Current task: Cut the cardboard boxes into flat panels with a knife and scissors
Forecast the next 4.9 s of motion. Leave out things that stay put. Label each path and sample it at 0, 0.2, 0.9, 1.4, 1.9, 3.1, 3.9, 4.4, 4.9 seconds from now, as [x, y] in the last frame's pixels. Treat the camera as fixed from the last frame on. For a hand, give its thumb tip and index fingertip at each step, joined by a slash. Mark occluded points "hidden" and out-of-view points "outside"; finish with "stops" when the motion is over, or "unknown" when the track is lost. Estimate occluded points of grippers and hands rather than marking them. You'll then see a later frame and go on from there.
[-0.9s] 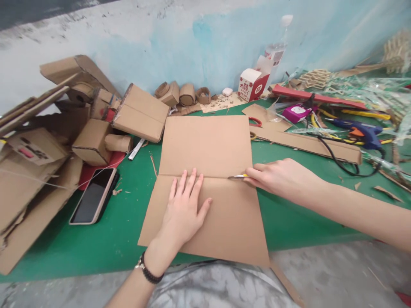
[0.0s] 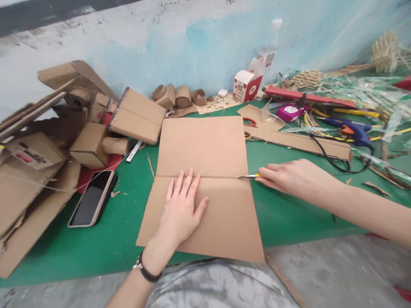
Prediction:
yellow utility knife: [254, 176] [259, 178] [267, 186] [267, 198] [274, 187] [258, 185] stops
brown cardboard sheet: [202, 184] [202, 184] [201, 184] [202, 187] [200, 187] [204, 187] [196, 177] [203, 179] [204, 171]
right hand: [260, 180]/[272, 181] [264, 180]/[277, 182] [269, 182]/[280, 182] [266, 184]/[277, 185] [275, 175]/[281, 176] [247, 169]/[250, 167] [242, 165]/[245, 158] [263, 173]/[263, 161] [319, 186]/[316, 135]

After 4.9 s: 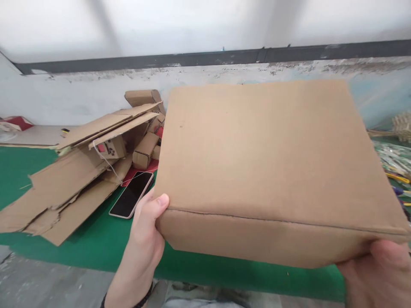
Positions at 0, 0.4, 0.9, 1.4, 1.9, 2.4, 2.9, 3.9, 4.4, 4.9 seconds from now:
yellow utility knife: [322, 206] [322, 206] [308, 188] [245, 187] [210, 190] [206, 191] [206, 192] [211, 191] [213, 191] [217, 191]
brown cardboard sheet: [266, 188] [245, 179] [243, 198] [248, 206] [245, 208] [243, 208] [245, 209] [248, 211] stops
left hand: [168, 191]/[178, 180] [192, 182]/[191, 173] [206, 183]/[207, 182] [216, 223]/[216, 202] [218, 226]/[216, 207] stops
right hand: [368, 222]/[356, 182] [315, 186]/[302, 178] [307, 190]/[307, 191] [254, 191]/[249, 192] [217, 192]/[226, 195] [214, 193]/[222, 195] [215, 194]/[224, 195] [218, 194]/[224, 194] [221, 193]/[226, 194] [224, 193]/[229, 194]

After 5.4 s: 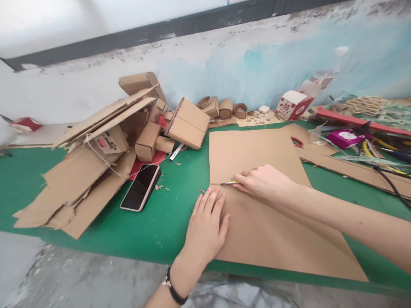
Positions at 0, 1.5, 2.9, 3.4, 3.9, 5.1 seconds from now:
yellow utility knife: [233, 182] [362, 182] hidden outside outside [407, 192]
brown cardboard sheet: [263, 199] [265, 191] [263, 189] [261, 187] [260, 186] [258, 192]
left hand: [225, 214]/[225, 196] [225, 212]/[225, 193] [225, 210]/[227, 193] [226, 210]/[226, 193] [226, 210]/[225, 193] [212, 205]/[213, 184]
right hand: [238, 182]/[244, 183] [269, 183]/[278, 183] [296, 182]/[305, 182] [310, 183]/[318, 182] [323, 184]/[333, 184] [344, 190]/[336, 179]

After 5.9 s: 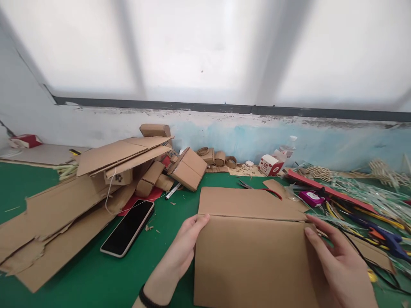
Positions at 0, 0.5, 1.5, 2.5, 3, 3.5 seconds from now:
brown cardboard sheet: [252, 244] [265, 264] hidden [242, 222] [230, 222] [213, 249]
brown cardboard panel: hidden [255, 203] [220, 231] [231, 261] stops
left hand: [211, 211]/[210, 220] [219, 215]/[222, 217] [205, 260]/[199, 294] [205, 202]/[206, 200] [203, 203]/[204, 201] [196, 215]/[196, 210]
right hand: [307, 225]/[307, 220] [317, 224]/[308, 213] unknown

